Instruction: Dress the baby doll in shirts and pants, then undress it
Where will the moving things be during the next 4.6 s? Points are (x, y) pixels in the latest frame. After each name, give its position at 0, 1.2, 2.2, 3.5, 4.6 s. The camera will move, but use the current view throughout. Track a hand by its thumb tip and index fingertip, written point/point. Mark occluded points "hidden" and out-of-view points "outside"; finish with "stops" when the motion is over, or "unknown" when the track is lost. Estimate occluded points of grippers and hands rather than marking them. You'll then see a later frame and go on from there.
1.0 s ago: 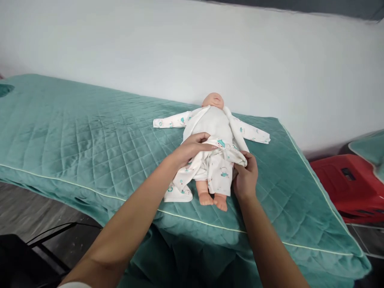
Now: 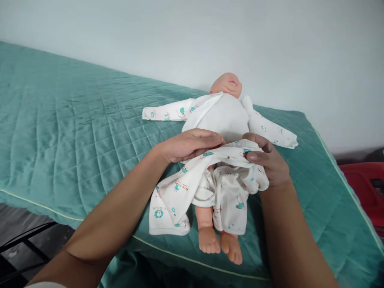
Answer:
white printed baby pants: (213, 178) (213, 183) (216, 178) (222, 177) (234, 252)
left hand: (228, 137)/(222, 150) (232, 163)/(226, 153) (229, 171)/(222, 157) (218, 131)/(221, 136) outside/(229, 255)
right hand: (246, 153)/(253, 155) (231, 150)/(235, 148) (237, 146)/(241, 146) (228, 154)/(216, 148) (221, 191)/(209, 193)

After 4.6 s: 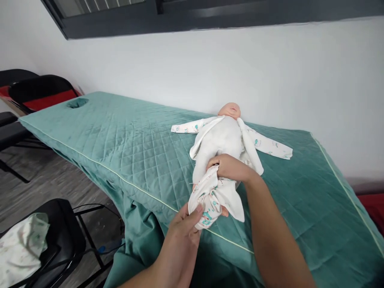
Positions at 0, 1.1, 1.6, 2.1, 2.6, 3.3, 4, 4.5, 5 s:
white printed baby pants: (214, 198) (206, 192) (208, 175) (210, 169) (212, 169) (212, 169) (212, 169) (212, 173) (213, 175)
white long-sleeved baby shirt: (205, 127) (205, 127) (205, 127) (205, 127) (205, 127) (196, 128) (195, 128) (194, 122) (194, 122)
left hand: (203, 200)/(209, 195) (188, 169)/(187, 169) (195, 149)/(197, 148) (202, 143)/(204, 143) (195, 133)/(197, 132) (191, 123)/(189, 129) (183, 132)/(184, 130) (193, 152)/(194, 152) (199, 139)/(199, 142)
right hand: (214, 174)/(207, 176) (203, 177)/(206, 178) (206, 165)/(207, 168) (216, 151)/(214, 157) (233, 139)/(234, 143) (247, 143)/(250, 149) (260, 147)/(262, 149) (236, 145)/(238, 163) (234, 145)/(236, 159)

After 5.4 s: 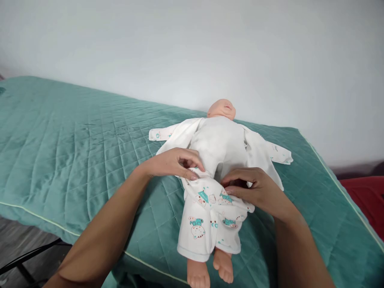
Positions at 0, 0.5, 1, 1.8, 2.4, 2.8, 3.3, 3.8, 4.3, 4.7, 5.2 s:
white printed baby pants: (212, 212) (210, 215) (214, 203) (222, 187) (218, 188) (218, 190) (218, 190) (217, 190) (221, 189) stops
baby doll: (219, 154) (219, 154) (219, 154) (219, 154) (219, 154) (219, 154) (219, 154) (219, 154) (220, 142) stops
left hand: (200, 179)/(205, 173) (202, 183)/(198, 177) (202, 156)/(198, 156) (196, 146)/(193, 145) (194, 143)/(192, 138) (190, 160)/(196, 148) (192, 154)/(192, 150) (196, 154)/(194, 149) (197, 159)/(197, 146) (197, 149)/(198, 144) (194, 148)/(195, 146)
right hand: (222, 187)/(222, 188) (214, 197)/(216, 188) (228, 173)/(231, 175) (250, 151)/(256, 151) (246, 152)/(252, 152) (244, 161)/(246, 156) (242, 164)/(240, 157) (235, 164)/(238, 157) (235, 163)/(235, 152) (236, 165)/(237, 151) (237, 166)/(237, 154)

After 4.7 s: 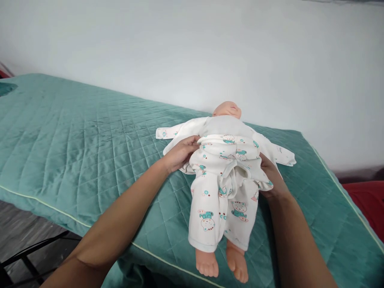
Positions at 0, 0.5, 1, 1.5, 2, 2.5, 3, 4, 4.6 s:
left hand: (204, 148)/(205, 143) (201, 147)/(202, 145) (205, 143)/(201, 147) (202, 141)/(200, 141) (202, 140)/(206, 141) (203, 141)/(206, 138) (210, 148)/(209, 144) (216, 127)/(211, 132) (207, 136)/(202, 138)
right hand: (241, 164)/(242, 151) (242, 165)/(242, 154) (244, 164)/(241, 154) (242, 165)/(239, 154) (238, 162)/(236, 152) (239, 162)/(245, 156) (247, 149)/(249, 147) (236, 135)/(241, 141) (248, 134)/(253, 142)

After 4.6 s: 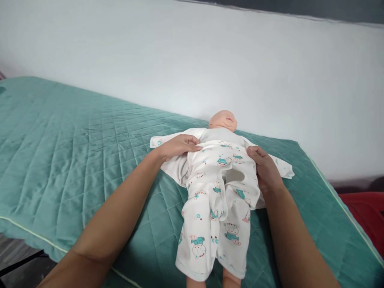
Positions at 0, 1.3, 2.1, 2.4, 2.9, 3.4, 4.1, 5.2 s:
white printed baby pants: (219, 200) (216, 199) (218, 198) (214, 199) (215, 199) (221, 199) (216, 193) (216, 198)
left hand: (204, 148)/(198, 150) (194, 160)/(197, 159) (203, 144)/(202, 151) unknown
right hand: (246, 147)/(250, 154) (237, 168)/(235, 166) (239, 167)/(234, 155) (237, 167)/(234, 161) (235, 167)/(231, 160) (235, 165)/(233, 161) (233, 163)/(231, 157) (232, 162)/(230, 156)

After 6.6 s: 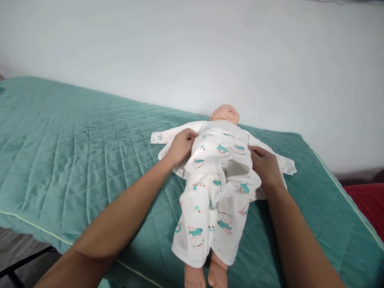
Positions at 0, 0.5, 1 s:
white printed baby pants: (216, 188) (215, 192) (214, 195)
left hand: (196, 138)/(198, 139) (213, 134)/(211, 134) (217, 140)/(209, 140)
right hand: (246, 149)/(242, 150) (238, 145)/(243, 140) (233, 147)/(238, 151)

